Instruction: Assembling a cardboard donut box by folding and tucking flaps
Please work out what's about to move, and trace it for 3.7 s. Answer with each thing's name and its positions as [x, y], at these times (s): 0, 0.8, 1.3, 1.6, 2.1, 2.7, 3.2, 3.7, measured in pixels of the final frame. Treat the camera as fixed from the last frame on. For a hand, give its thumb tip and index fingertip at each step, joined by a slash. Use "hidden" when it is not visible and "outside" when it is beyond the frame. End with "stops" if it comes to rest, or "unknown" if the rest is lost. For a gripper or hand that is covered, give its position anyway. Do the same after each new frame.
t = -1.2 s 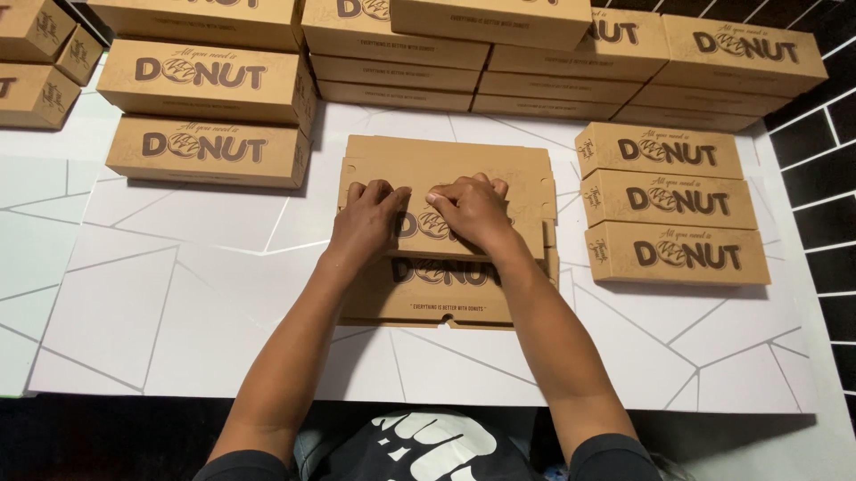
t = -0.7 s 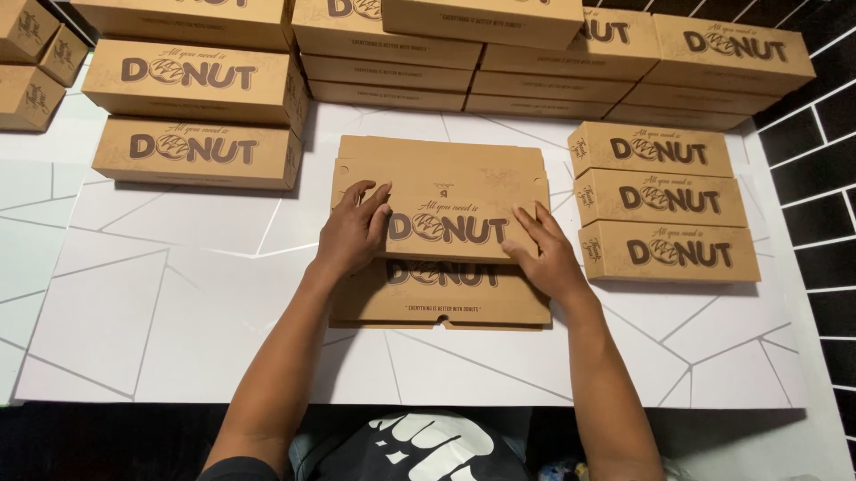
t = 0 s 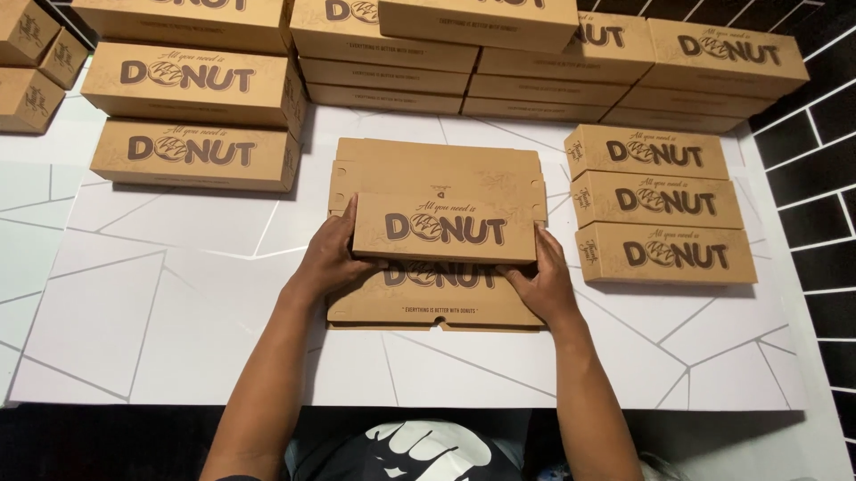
left hand: [385, 266]/[353, 192] [381, 259]/[357, 189] [395, 264]/[393, 238] [424, 252]/[427, 253] [397, 250]/[396, 251] [372, 251]/[362, 219] stops
right hand: [500, 269]/[533, 222] [506, 263]/[530, 231] [507, 265]/[520, 233] [474, 260]/[477, 256] [489, 255]/[489, 254] [512, 260]/[540, 225] [512, 254]/[540, 219] [528, 248]/[548, 220]

